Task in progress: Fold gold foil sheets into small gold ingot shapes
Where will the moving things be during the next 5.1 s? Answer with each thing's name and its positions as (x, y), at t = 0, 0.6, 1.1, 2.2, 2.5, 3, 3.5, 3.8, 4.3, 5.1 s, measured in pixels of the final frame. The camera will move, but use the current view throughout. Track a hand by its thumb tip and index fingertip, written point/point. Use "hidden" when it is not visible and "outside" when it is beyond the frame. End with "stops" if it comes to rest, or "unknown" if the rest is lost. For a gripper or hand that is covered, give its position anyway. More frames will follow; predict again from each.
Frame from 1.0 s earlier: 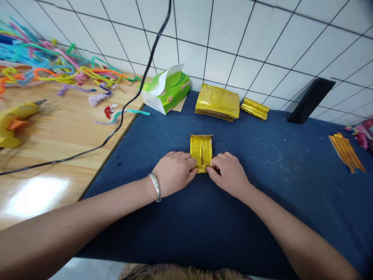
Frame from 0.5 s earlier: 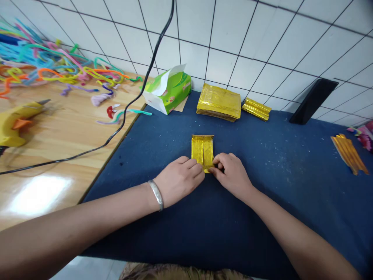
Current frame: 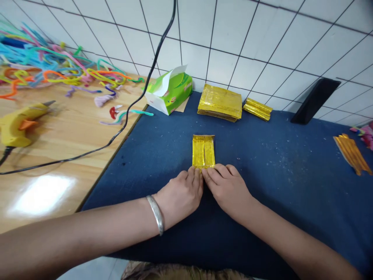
left hand: (196, 186)/(203, 176) (197, 189)/(204, 177) (193, 189)/(200, 177) (202, 181)/(214, 172) (175, 138)/(181, 137) (188, 154)/(199, 150) (182, 157)/(198, 153) (186, 158)/(196, 154) (189, 158)/(195, 156) (192, 155)/(195, 157)
right hand: (209, 182)/(203, 172) (211, 183)/(206, 174) (217, 182)/(213, 179) (215, 174)/(214, 161) (217, 171)/(216, 159) (219, 172)/(217, 159) (221, 170)/(216, 164) (223, 166)/(219, 163) (223, 168)/(220, 163) (222, 165)/(220, 167)

